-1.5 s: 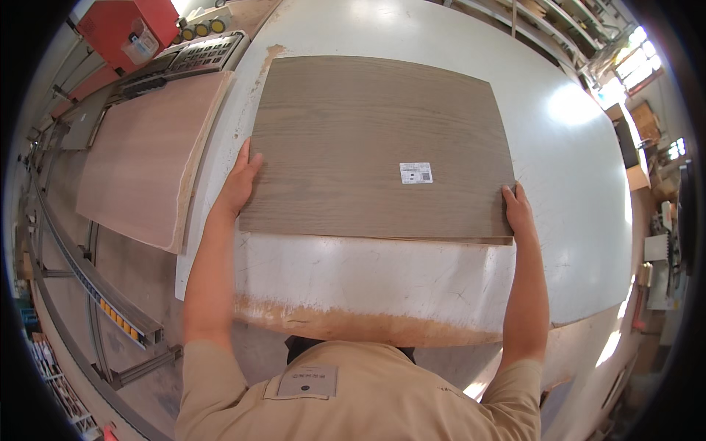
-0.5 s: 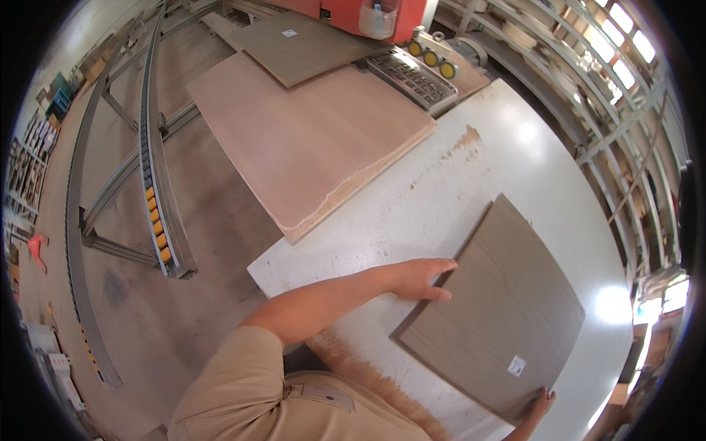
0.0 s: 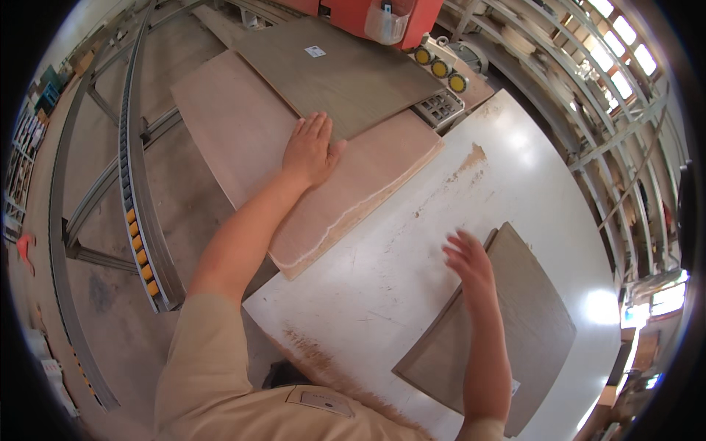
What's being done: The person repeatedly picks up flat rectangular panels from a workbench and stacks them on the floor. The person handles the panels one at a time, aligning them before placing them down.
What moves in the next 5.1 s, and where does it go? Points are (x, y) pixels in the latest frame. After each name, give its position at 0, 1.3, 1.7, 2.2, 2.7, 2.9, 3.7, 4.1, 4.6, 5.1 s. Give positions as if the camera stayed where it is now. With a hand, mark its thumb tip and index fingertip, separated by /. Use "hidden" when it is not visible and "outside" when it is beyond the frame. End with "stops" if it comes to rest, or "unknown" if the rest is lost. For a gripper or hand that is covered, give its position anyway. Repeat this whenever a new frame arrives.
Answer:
grey-brown wood-grain panel: (336, 73) (543, 347) (531, 387) (535, 396) (547, 396) (551, 401) (528, 390) (464, 341) (475, 432) outside
left hand: (338, 144)/(325, 119) (287, 125)/(292, 121) (343, 261)/(342, 236) (407, 298)/(404, 272) (414, 306)/(407, 282) (441, 272)/(431, 255) (435, 300)/(427, 273) (382, 364)/(354, 333) (437, 403)/(406, 380) outside
right hand: (455, 256)/(461, 232) (489, 381)/(492, 361) (505, 425)/(510, 409) (541, 408)/(546, 400) (531, 404)/(541, 391) (532, 404)/(542, 391) (524, 417)/(536, 403) (566, 312)/(562, 310) (555, 368)/(550, 363) (521, 424)/(520, 416)

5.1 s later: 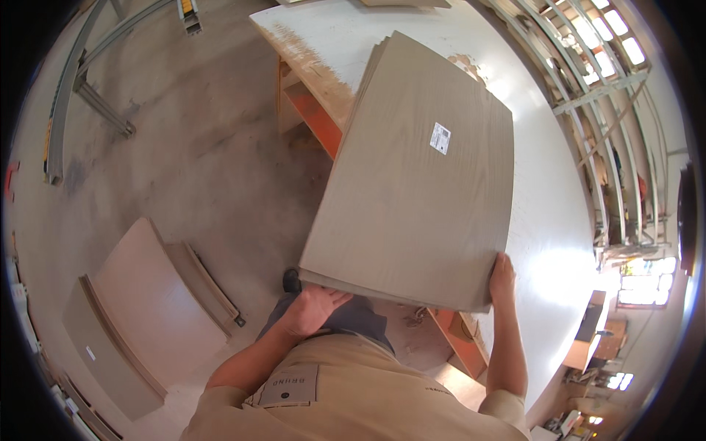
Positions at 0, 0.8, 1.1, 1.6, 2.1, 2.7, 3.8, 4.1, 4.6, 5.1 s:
grey-brown wood-grain panel: (417, 176) (426, 223) (434, 248) (345, 383) (201, 422) (119, 374) (115, 370) (115, 373) (119, 367) (120, 361)
left hand: (299, 282)/(329, 257) (386, 255)/(364, 248) (347, 258)/(348, 245) (276, 357)/(281, 341) (243, 423)/(245, 409) (183, 426)/(186, 417) (179, 409)/(182, 404) (195, 412)/(188, 406) (183, 411)/(182, 406) (177, 396)/(183, 404)
right hand: (501, 255)/(496, 256) (497, 102)/(486, 103) (498, 125)/(490, 128) (456, 151)/(446, 155) (237, 190)/(232, 180) (90, 257)/(96, 237) (76, 269)/(85, 257) stops

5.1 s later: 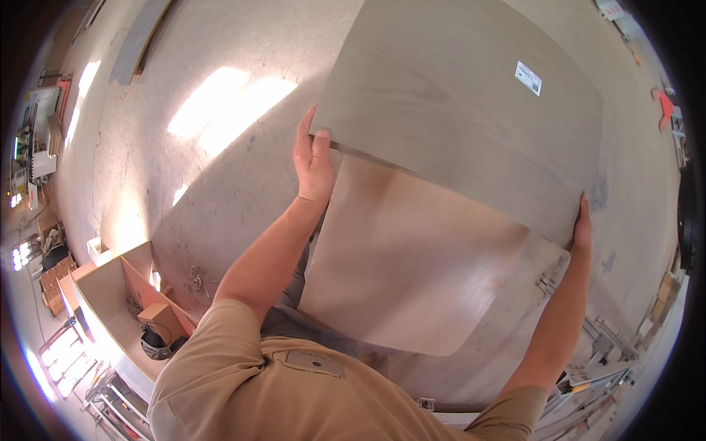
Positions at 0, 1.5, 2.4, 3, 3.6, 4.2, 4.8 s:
grey-brown wood-grain panel: (469, 110) outside hidden hidden hidden hidden hidden
left hand: (325, 132)/(312, 109) (342, 429)/(337, 427) outside outside outside outside outside
right hand: (584, 193)/(571, 194) outside outside outside outside outside outside

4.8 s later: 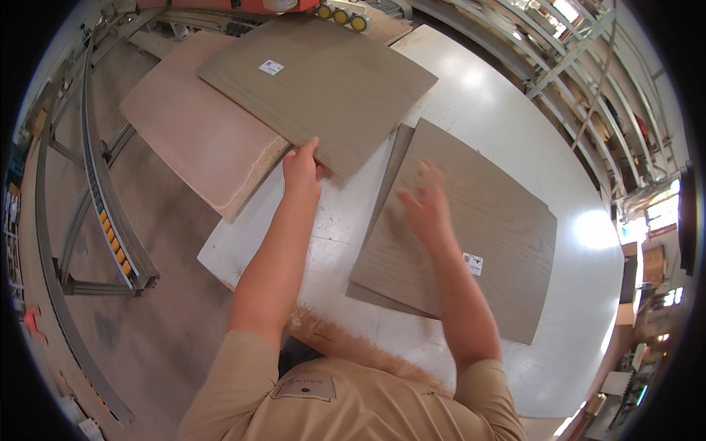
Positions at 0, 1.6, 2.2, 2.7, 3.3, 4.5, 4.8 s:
grey-brown wood-grain panel: (320, 88) (489, 251) (483, 253) (458, 252) (455, 241) (470, 245) (470, 245)
grey-brown wood-grain panel: hidden (195, 40) (195, 40) (195, 40) (195, 40) (309, 84) (412, 194)
left hand: (315, 142)/(312, 145) (367, 189)/(355, 172) (377, 234)/(361, 197) (386, 224)/(366, 193) (407, 167)/(392, 143) (209, 104)/(222, 108) (218, 117)/(231, 115)
right hand: (409, 195)/(421, 168) (549, 291)/(551, 286) (539, 292)/(543, 289) (548, 286)/(543, 286) (543, 284)/(548, 283) (364, 165)/(371, 160) (451, 294)/(450, 273)

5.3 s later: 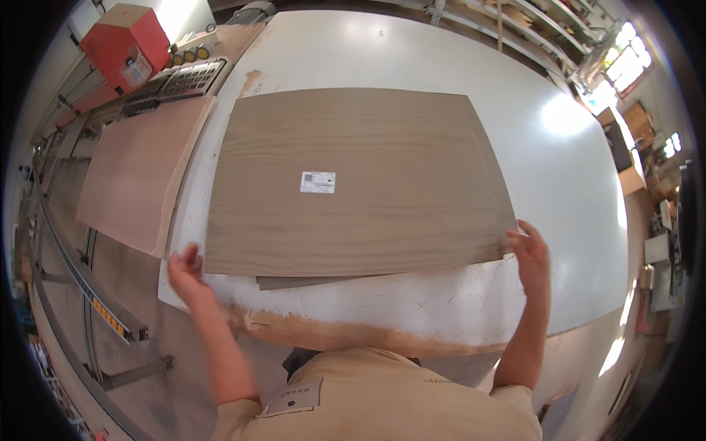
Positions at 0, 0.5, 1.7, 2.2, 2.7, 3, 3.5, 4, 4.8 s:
grey-brown wood-grain panel: (353, 182) (408, 172) (349, 252) (367, 383) (386, 432) (356, 377) (345, 374) (339, 411) outside
left hand: (170, 253)/(176, 247) (246, 196)/(247, 183) (315, 276)/(281, 282) (258, 334)/(250, 306) (329, 414)/(326, 389) (278, 414)/(276, 399) (297, 439)/(295, 419) (325, 435)/(326, 418) outside
right hand: (518, 240)/(521, 220) (506, 186)/(494, 173) (440, 100)/(448, 106) (474, 226)/(471, 216) (463, 333)/(455, 300) (383, 173)/(372, 155) (411, 210)/(393, 190) (379, 182)/(372, 190) (228, 408)/(232, 403)

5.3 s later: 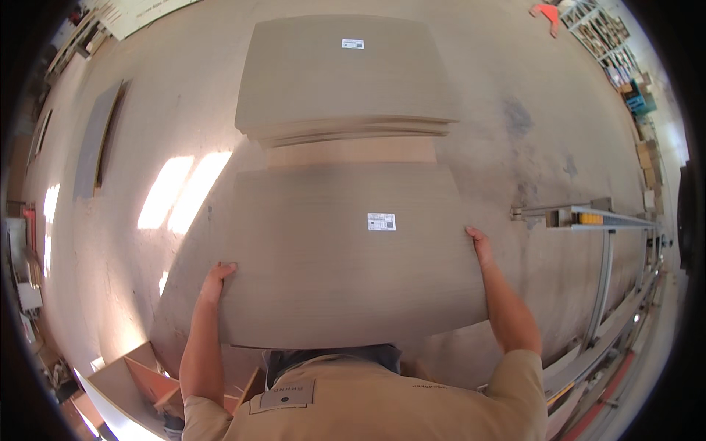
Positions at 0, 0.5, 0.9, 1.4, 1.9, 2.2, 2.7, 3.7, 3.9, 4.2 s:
grey-brown wood-grain panel: (353, 254) (352, 219) (358, 224) (361, 217) (365, 209) (366, 207) (520, 350) stops
left hand: (233, 265)/(233, 260) (241, 292)/(253, 297) (265, 296)/(269, 281) (270, 284)/(280, 277) (260, 271)/(273, 267) (258, 274)/(272, 270) (244, 265)/(242, 252) (441, 347)/(447, 342) (457, 356)/(461, 352) (464, 369)/(468, 369)
right hand: (468, 228)/(462, 227) (467, 240)/(461, 241) (478, 243)/(462, 245) (477, 248)/(464, 245) (484, 245)/(468, 244) (483, 247)/(465, 244) (474, 316)/(498, 303) outside outside outside

